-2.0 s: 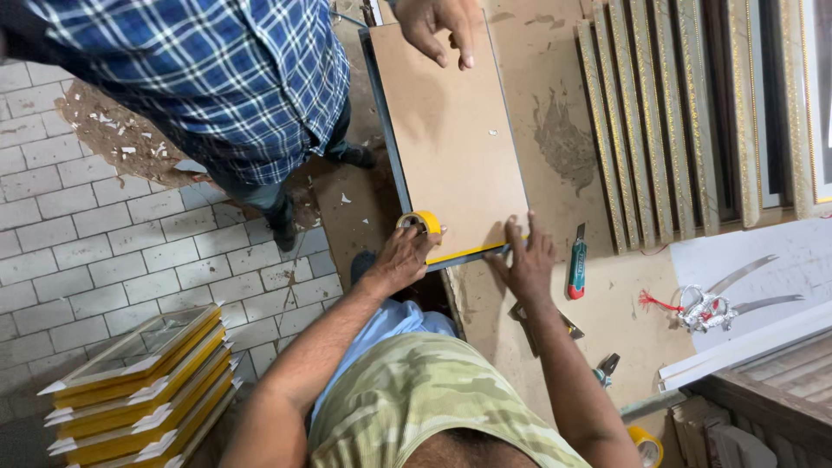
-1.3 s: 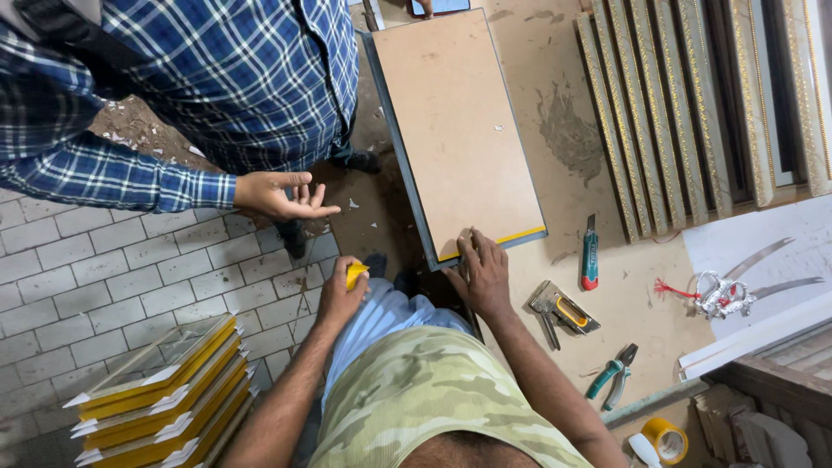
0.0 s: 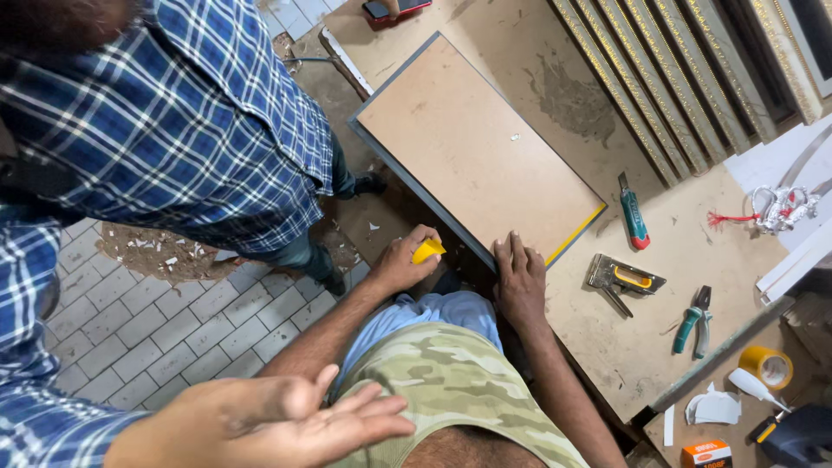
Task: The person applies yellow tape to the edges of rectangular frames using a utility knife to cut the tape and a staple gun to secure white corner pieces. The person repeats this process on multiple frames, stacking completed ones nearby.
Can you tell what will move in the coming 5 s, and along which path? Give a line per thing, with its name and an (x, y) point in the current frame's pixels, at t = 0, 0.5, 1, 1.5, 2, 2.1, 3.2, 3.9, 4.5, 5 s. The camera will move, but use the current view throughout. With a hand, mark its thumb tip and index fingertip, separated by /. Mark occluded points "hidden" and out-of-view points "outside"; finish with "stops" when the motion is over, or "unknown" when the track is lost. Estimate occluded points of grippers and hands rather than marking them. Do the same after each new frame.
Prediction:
yellow tape roll: (426, 250) (468, 256) (471, 223) (449, 206) (362, 125) (364, 126) (363, 129) (364, 128) (362, 120) (331, 102)
left hand: (437, 257)/(434, 238) (480, 267)/(481, 243) (478, 241)/(497, 221) (445, 222)/(471, 203) (376, 140)/(372, 135) (378, 139)/(373, 134) (385, 142)/(376, 134) (387, 142)/(377, 134) (365, 136)/(383, 128) (347, 118)/(349, 119)
right hand: (499, 282)/(499, 240) (499, 272)/(505, 243) (481, 231)/(494, 215) (491, 257)/(492, 260) (525, 295)/(527, 297) (527, 291)/(529, 294) (525, 286)/(539, 295) (486, 270)/(536, 274) (444, 234)/(478, 223) (436, 231)/(476, 220)

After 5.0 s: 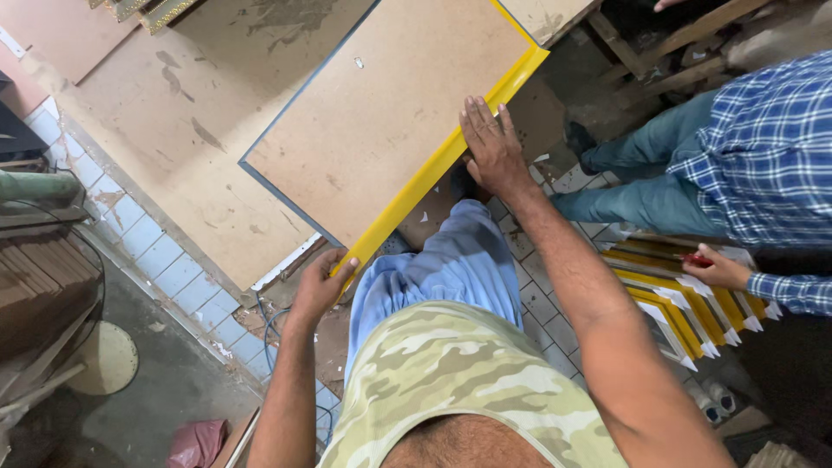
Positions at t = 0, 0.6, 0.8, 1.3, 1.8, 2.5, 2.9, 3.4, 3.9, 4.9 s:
yellow tape roll: (338, 278) (338, 279) (341, 274) (337, 271) (338, 274) (339, 270) (338, 267) (348, 260) (339, 267) (306, 227)
teal and red utility knife: outside outside outside outside outside outside outside (353, 240) (364, 264) (349, 147)
left hand: (355, 261)/(351, 258) (350, 252)/(352, 255) (350, 252)/(351, 256) (346, 250)/(348, 253) (349, 249)/(350, 257) (352, 247)/(348, 254) (350, 244)/(340, 247) (346, 250)/(344, 249) (338, 253)/(340, 254) (365, 229)/(328, 218)
right hand: (471, 158)/(464, 111) (470, 160)/(464, 112) (452, 172)/(448, 128) (418, 205)/(421, 155) (408, 225)/(405, 162) outside outside (365, 255)/(344, 224) (374, 282)/(346, 250) (379, 215)/(352, 216)

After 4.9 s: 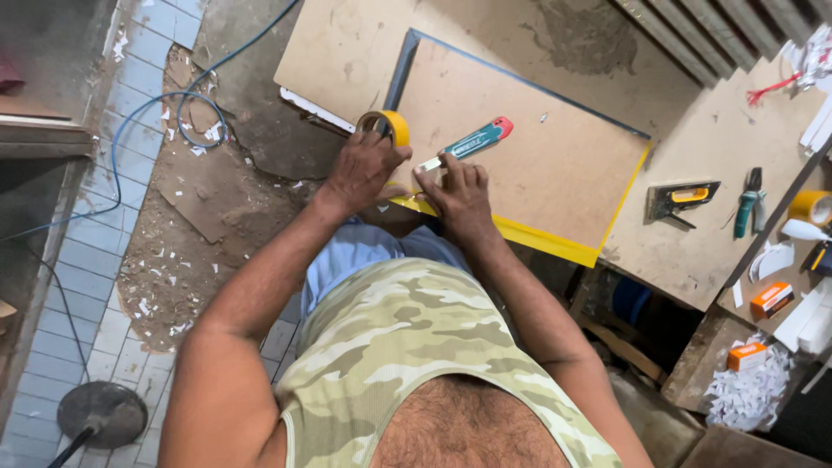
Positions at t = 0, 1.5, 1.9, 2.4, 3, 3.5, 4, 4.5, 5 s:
yellow tape roll: (385, 131) (378, 146) (372, 148) (370, 142) (410, 259) (373, 247) (381, 202) (365, 206) (363, 163)
teal and red utility knife: (471, 143) (471, 143) (471, 143) (471, 143) (471, 143) (519, 144) stops
left hand: (405, 188)/(406, 151) (386, 178)/(396, 163) (385, 177)/(392, 153) (380, 161)/(392, 143) (415, 249)/(400, 244) (382, 242)/(370, 230) (397, 194)/(383, 172) (389, 201)/(376, 191) (380, 151)/(376, 157)
right hand: (425, 197)/(417, 173) (472, 218)/(467, 202) (409, 203)/(398, 180) (626, 260)/(629, 243) (523, 171)/(517, 148) (530, 181)/(525, 164) (403, 187)/(404, 176) (467, 45)/(475, 45) (435, 10)/(440, 6)

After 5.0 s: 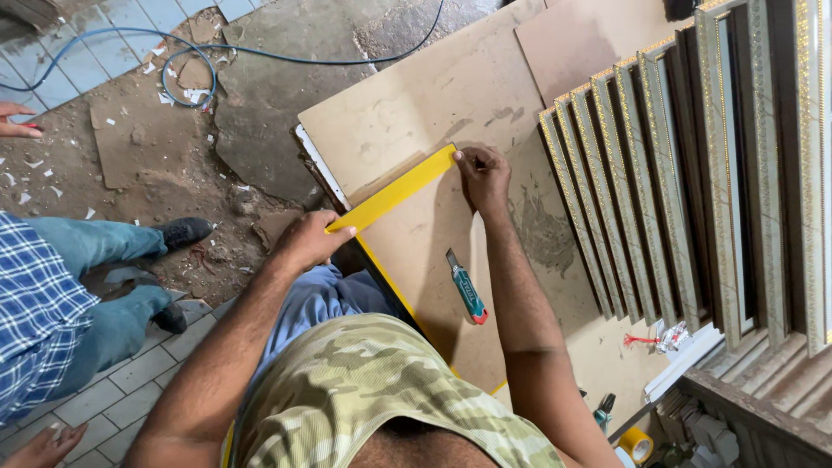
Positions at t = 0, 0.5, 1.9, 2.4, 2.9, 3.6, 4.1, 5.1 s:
yellow tape roll: (328, 229) (326, 223) (323, 248) (327, 243) (324, 238) (319, 246) (317, 246) (330, 217)
teal and red utility knife: (467, 289) (467, 289) hidden (441, 252) (376, 251) (368, 259) (363, 256) (472, 244)
left hand: (349, 229)/(342, 231) (349, 229)/(343, 229) (355, 236)/(345, 235) (359, 232)/(343, 232) (352, 223)/(344, 219) (349, 228)/(344, 227) (349, 228)/(342, 226) (360, 225)/(340, 208)

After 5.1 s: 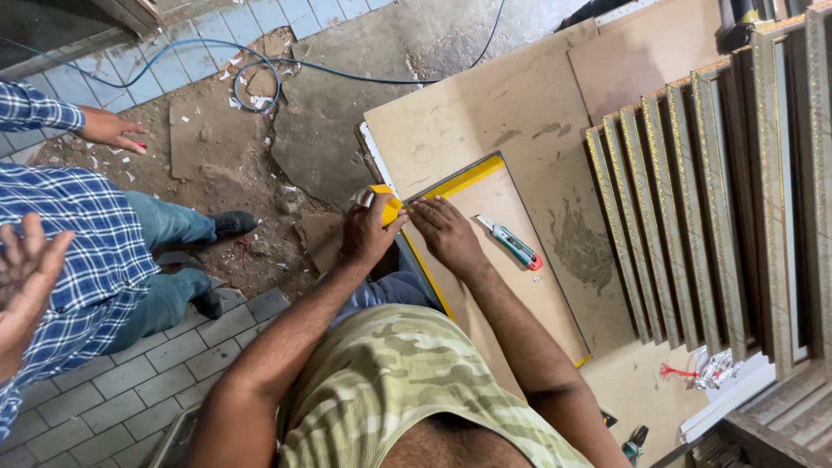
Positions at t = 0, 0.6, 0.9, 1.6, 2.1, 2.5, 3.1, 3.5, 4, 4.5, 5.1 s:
yellow tape roll: (381, 205) (383, 211) (386, 210) (386, 222) (469, 256) (547, 320) (529, 239) (527, 238) (531, 243) (530, 241) (532, 169)
teal and red utility knife: (512, 244) (512, 244) (512, 244) (482, 277) (499, 311) stops
left hand: (408, 217)/(391, 198) (407, 219)/(391, 203) (407, 219)/(390, 199) (403, 228)/(391, 206) (480, 267)/(482, 255) (557, 339)/(560, 319) (531, 259)/(534, 240) (531, 249)/(527, 235) (532, 251)/(528, 236) (531, 250)/(527, 235) (537, 195)/(534, 188)
right hand: (424, 227)/(412, 211) (484, 181)/(478, 177) (414, 228)/(407, 216) (483, 289)/(498, 270) (514, 305)/(527, 287) (559, 332)/(561, 332) (590, 369)/(588, 372) (596, 362)/(595, 365) (595, 361)/(604, 367) (534, 309)/(579, 313) (561, 333)/(603, 354)

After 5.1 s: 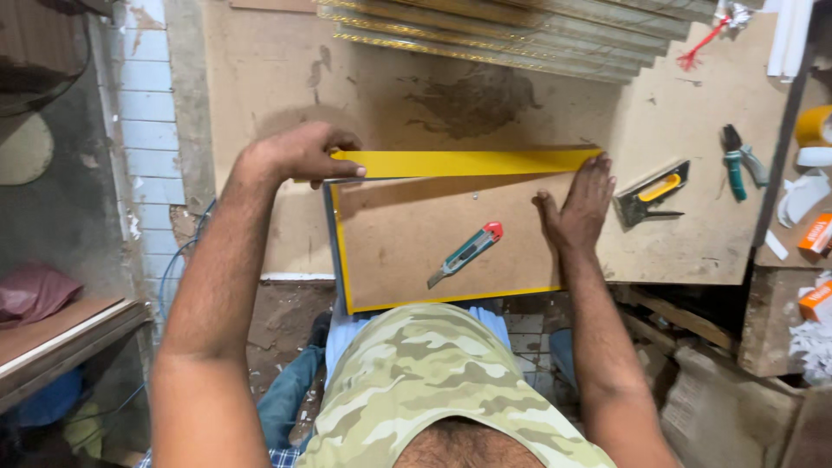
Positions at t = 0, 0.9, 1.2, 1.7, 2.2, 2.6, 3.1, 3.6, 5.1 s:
yellow tape roll: (331, 159) (311, 173) (314, 174) (315, 171) (314, 173) (314, 173) (287, 172) (255, 171) (287, 175)
teal and red utility knife: (468, 252) (468, 252) (468, 252) (453, 261) (363, 221) (352, 223) (369, 237) (416, 250) (416, 250)
left hand: (359, 173)/(358, 156) (326, 190)/(323, 178) (328, 191)/(324, 178) (329, 190)/(321, 171) (326, 188)/(321, 175) (326, 189)/(324, 174) (294, 169)/(300, 162) (301, 185)/(293, 147) (369, 181)/(364, 177)
right hand: (537, 192)/(592, 158) (540, 185)/(592, 155) (404, 212)/(469, 171) (443, 272)/(427, 231) (344, 248)/(354, 199) (332, 252)/(340, 201) (350, 264)/(348, 218) (378, 226)/(374, 190) (433, 189)/(424, 171)

